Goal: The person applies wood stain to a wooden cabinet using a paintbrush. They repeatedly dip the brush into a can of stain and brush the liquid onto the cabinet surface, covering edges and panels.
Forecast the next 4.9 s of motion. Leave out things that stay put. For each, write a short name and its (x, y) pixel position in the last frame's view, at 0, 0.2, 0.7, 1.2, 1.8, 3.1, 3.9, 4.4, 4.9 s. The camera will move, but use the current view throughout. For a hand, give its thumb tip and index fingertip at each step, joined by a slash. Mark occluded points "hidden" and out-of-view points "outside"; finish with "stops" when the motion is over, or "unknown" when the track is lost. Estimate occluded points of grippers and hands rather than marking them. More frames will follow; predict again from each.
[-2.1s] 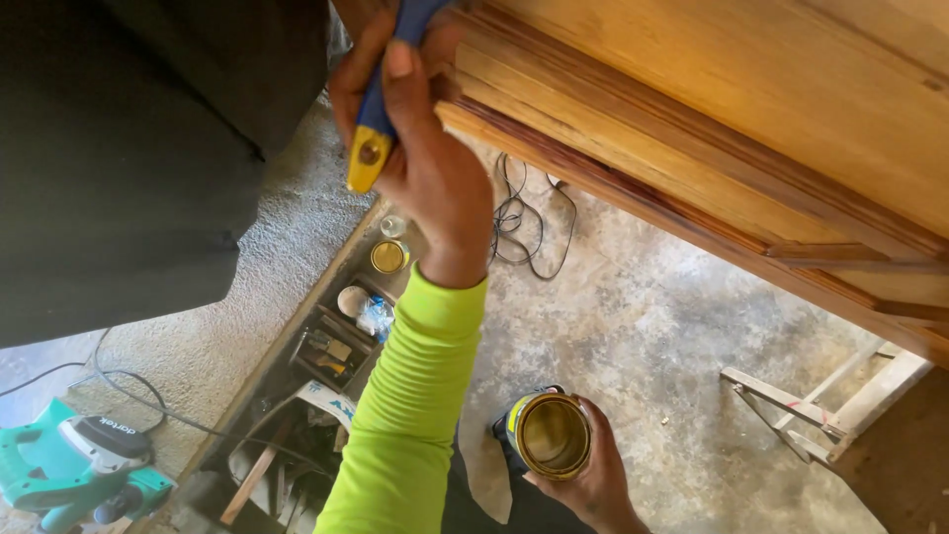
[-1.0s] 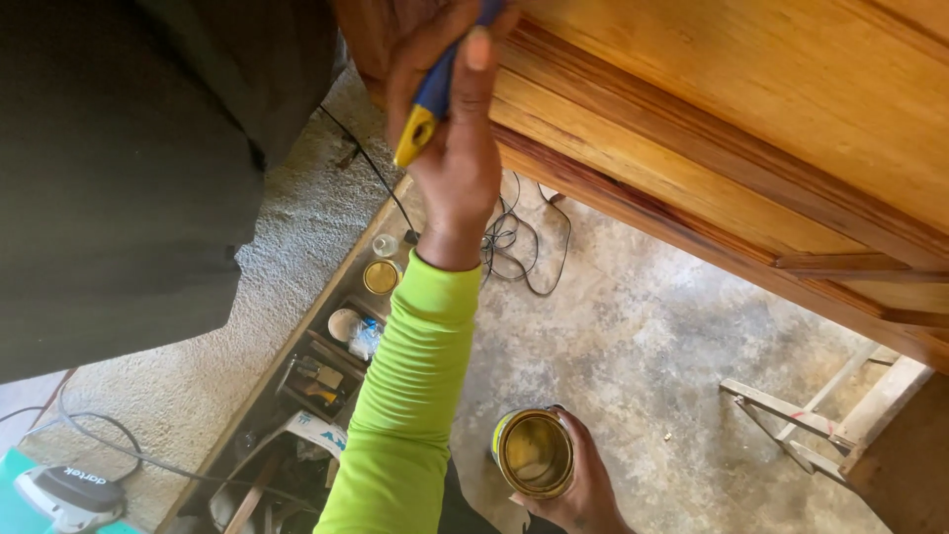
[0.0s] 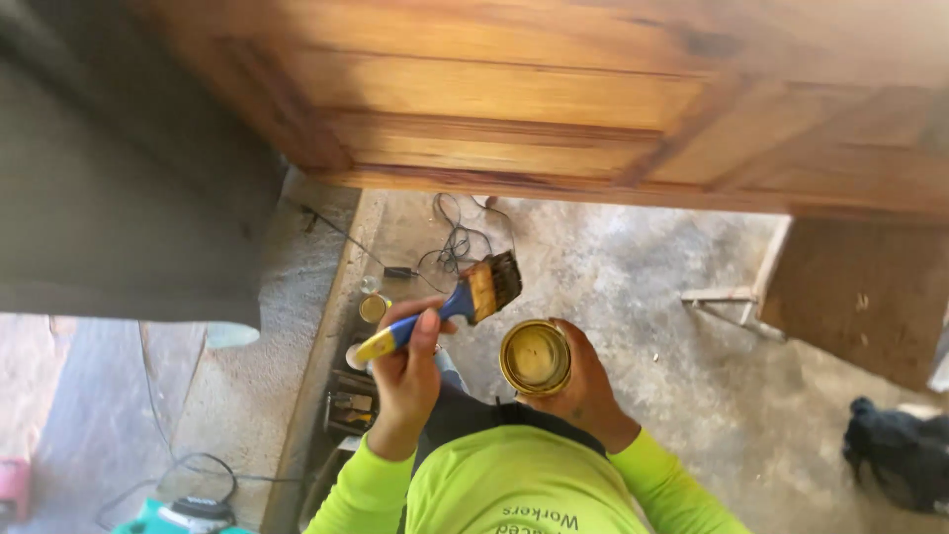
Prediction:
blue and yellow paintbrush: (452, 306) (484, 346) (594, 384) (683, 392) (670, 375) (571, 396) (479, 313) (384, 209) (312, 168)
open can of wood stain: (535, 357) (559, 351) (615, 353) (646, 369) (652, 372) (613, 365) (552, 292) (513, 273) (513, 310)
left hand: (430, 317)/(434, 302) (456, 358)/(451, 341) (581, 394)/(568, 372) (682, 414)/(678, 394) (690, 385)/(673, 368) (553, 402)/(547, 383) (436, 321)/(448, 311) (360, 261)/(363, 239) (313, 218)/(314, 202)
right hand: (520, 394)/(554, 318) (543, 392)/(583, 308) (590, 401)/(650, 310) (619, 412)/(688, 327) (623, 423)/(687, 332) (591, 411)/(644, 311) (533, 343)/(564, 245) (508, 323)/(534, 226) (514, 353)/(525, 265)

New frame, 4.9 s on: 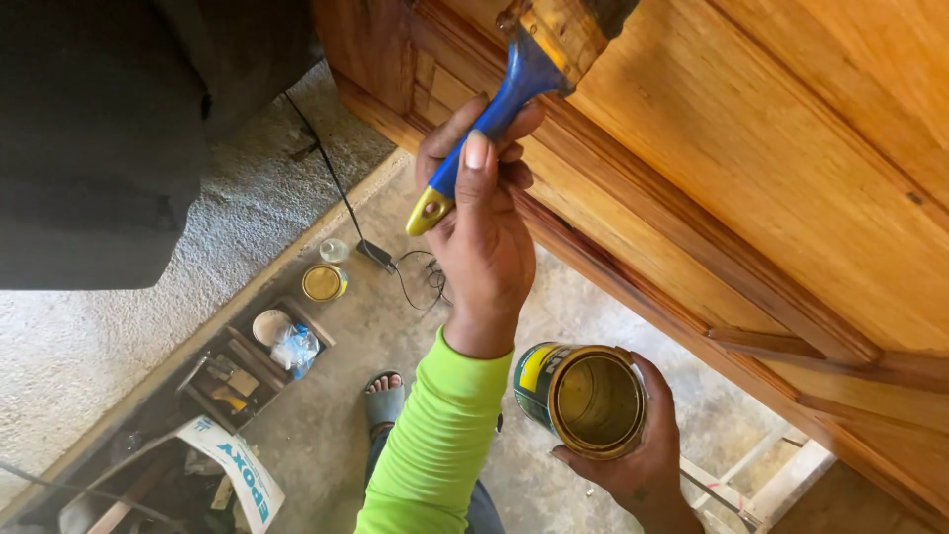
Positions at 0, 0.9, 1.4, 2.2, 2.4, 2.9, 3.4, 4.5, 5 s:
blue and yellow paintbrush: (529, 71) (724, 179) (493, 13) (788, 198) (630, 138) (872, 246) (651, 91) (393, 81) (649, 90)
open can of wood stain: (586, 398) (574, 437) (537, 438) (573, 480) (573, 479) (589, 495) (591, 499) (564, 500) (542, 485)
left hand: (475, 149)/(480, 121) (648, 241)/(655, 211) (440, 70)/(437, 41) (727, 260)/(715, 225) (608, 217)/(595, 180) (822, 310)/(799, 282) (642, 151)/(623, 110) (430, 53)/(432, 44) (657, 150)/(634, 121)
right hand: (559, 452)/(633, 356) (536, 474)/(618, 402) (502, 476)/(577, 402) (541, 519)/(605, 441) (544, 523)/(606, 441) (556, 532)/(617, 453) outside/(620, 460) outside/(594, 458) (518, 527)/(577, 442)

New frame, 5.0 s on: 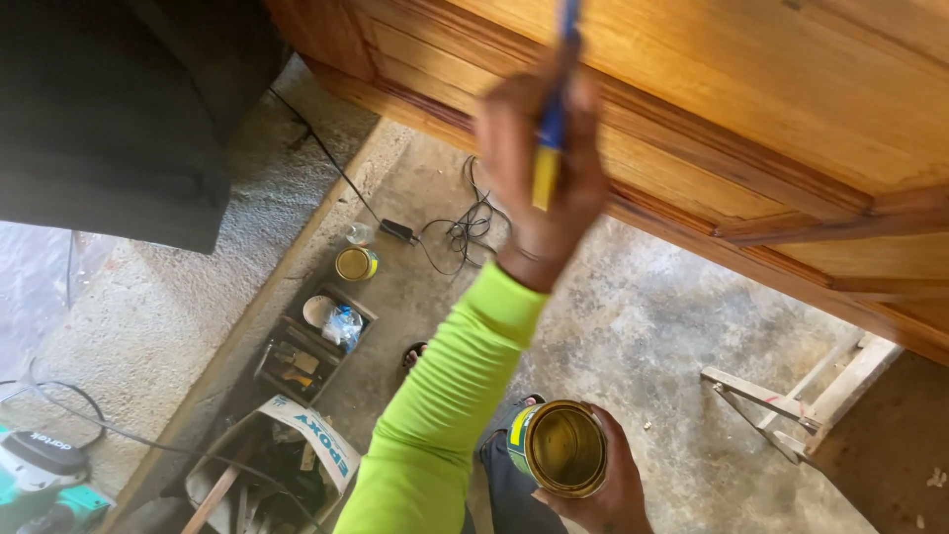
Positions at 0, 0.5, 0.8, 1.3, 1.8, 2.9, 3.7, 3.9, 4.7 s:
blue and yellow paintbrush: (568, 27) outside outside (863, 156) outside (625, 33) (573, 36) (557, 30) (834, 119)
open can of wood stain: (560, 448) (553, 435) (551, 437) (559, 443) (570, 455) (572, 464) stops
left hand: (586, 85)/(562, 61) (480, 4)/outside outside (817, 209)/(849, 162) (542, 50)/(530, 33) (617, 82)/(605, 63) (588, 69)/(575, 37) (553, 63)/(548, 39) (787, 179)/(794, 145)
right hand: (539, 489)/(593, 405) (529, 478)/(584, 396) (529, 480)/(586, 399) (536, 488)/(590, 405) (548, 497)/(594, 411) (552, 504)/(599, 421) (549, 510)/(593, 420) (546, 506)/(592, 422) (545, 501)/(594, 422)

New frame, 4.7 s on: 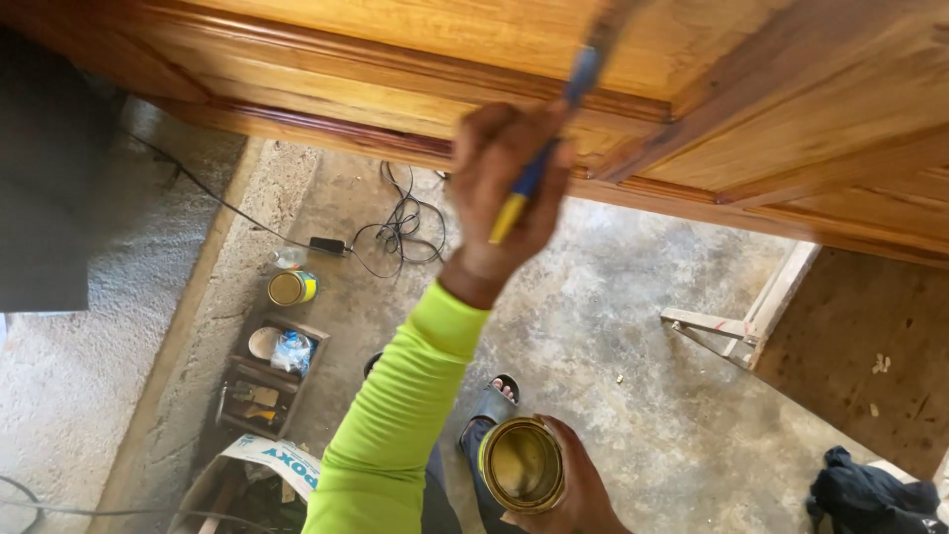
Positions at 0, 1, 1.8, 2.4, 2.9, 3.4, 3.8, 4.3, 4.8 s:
blue and yellow paintbrush: (584, 71) (578, 77) (706, 125) (547, 58) (700, 140) (387, 53) (573, 91) (376, 57) (333, 64)
open can of wood stain: (522, 464) (530, 457) (525, 448) (521, 449) (523, 450) (519, 451) (515, 452) (495, 442) (455, 423)
left hand: (574, 142)/(555, 109) (533, 120)/(526, 116) (668, 180)/(671, 155) (576, 142)/(572, 133) (680, 200)/(678, 201) (425, 121)/(417, 112) (584, 169)/(580, 157) (394, 130)/(387, 124) (382, 136)/(366, 123)
right hand: (507, 511)/(545, 415) (508, 505)/(549, 408) (506, 495)/(552, 403) (505, 498)/(550, 410) (503, 495)/(550, 410) (496, 497)/(545, 409) (493, 496)/(544, 411) (473, 485)/(523, 402) (430, 468)/(486, 386)

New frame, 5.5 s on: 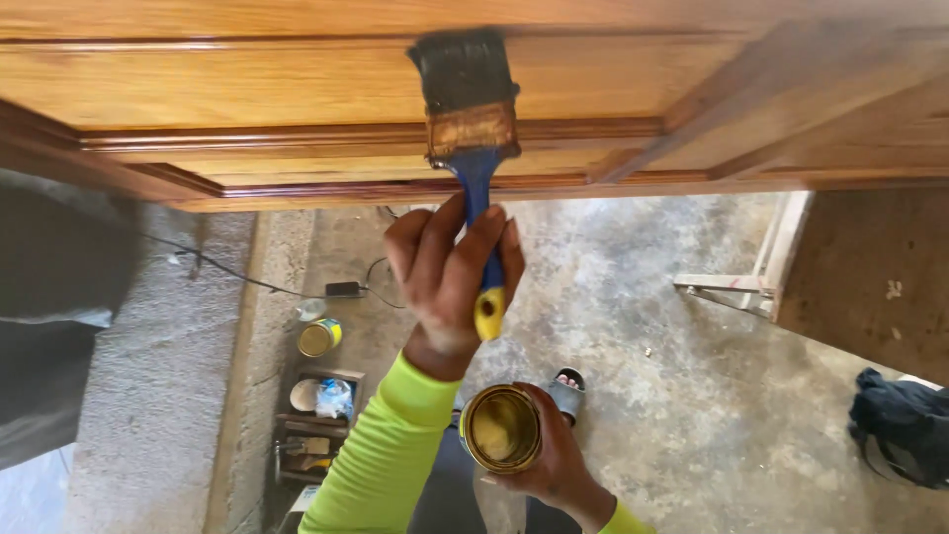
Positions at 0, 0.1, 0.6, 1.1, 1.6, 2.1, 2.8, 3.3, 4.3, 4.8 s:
blue and yellow paintbrush: (474, 166) (503, 150) (568, 388) outside (757, 512) (753, 497) (759, 509) (676, 486) (512, 332) (582, 204)
open can of wood stain: (501, 429) (511, 431) (599, 418) (679, 446) (700, 466) (710, 469) (701, 468) (692, 424) (575, 293) (588, 285)
left hand: (508, 217)/(491, 211) (541, 197)/(530, 191) (559, 421)/(551, 405) outside (773, 530)/(761, 507) (777, 507)/(758, 486) (777, 524)/(759, 503) (647, 526)/(644, 499) (480, 370)/(486, 345) (579, 271)/(573, 253)
right hand: (486, 479)/(519, 386) (496, 481)/(528, 387) (581, 474)/(622, 375) (653, 506)/(721, 395) (663, 514)/(749, 421) (672, 520)/(762, 425) (666, 519)/(748, 420) (657, 479)/(737, 369) (553, 346)/(601, 245) (552, 332)/(600, 238)

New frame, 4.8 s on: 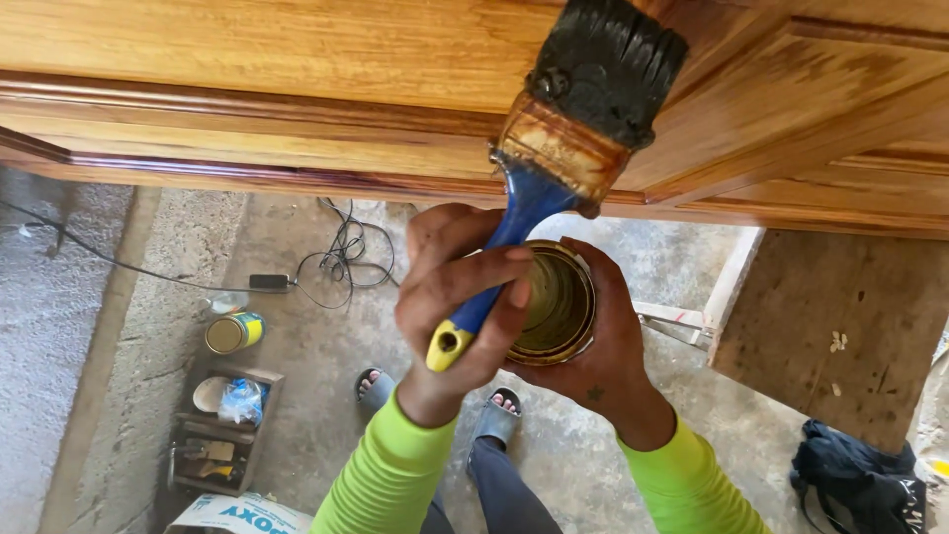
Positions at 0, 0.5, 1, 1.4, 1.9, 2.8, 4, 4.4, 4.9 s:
blue and yellow paintbrush: (535, 193) (536, 165) (355, 161) (541, 162) (267, 131) (191, 114) (524, 110) (351, 101) (569, 88)
open can of wood stain: (546, 303) (558, 316) (555, 333) (560, 350) (555, 358) (548, 371) (557, 383) stops
left hand: (526, 284)/(517, 259) (548, 255)/(534, 232) (411, 257)/(368, 231) (548, 237)/(546, 222) (347, 218)/(310, 207) (243, 199)/(197, 166) (531, 175)/(540, 148) (403, 156)/(380, 137) (584, 151)/(580, 128)
right hand: (495, 358)/(567, 245) (512, 366)/(582, 263) (527, 387)/(589, 283) (529, 401)/(589, 304) (530, 407)/(583, 310) (525, 416)/(576, 325) (536, 431)/(576, 338) (542, 435)/(579, 340) (541, 438)/(578, 346)

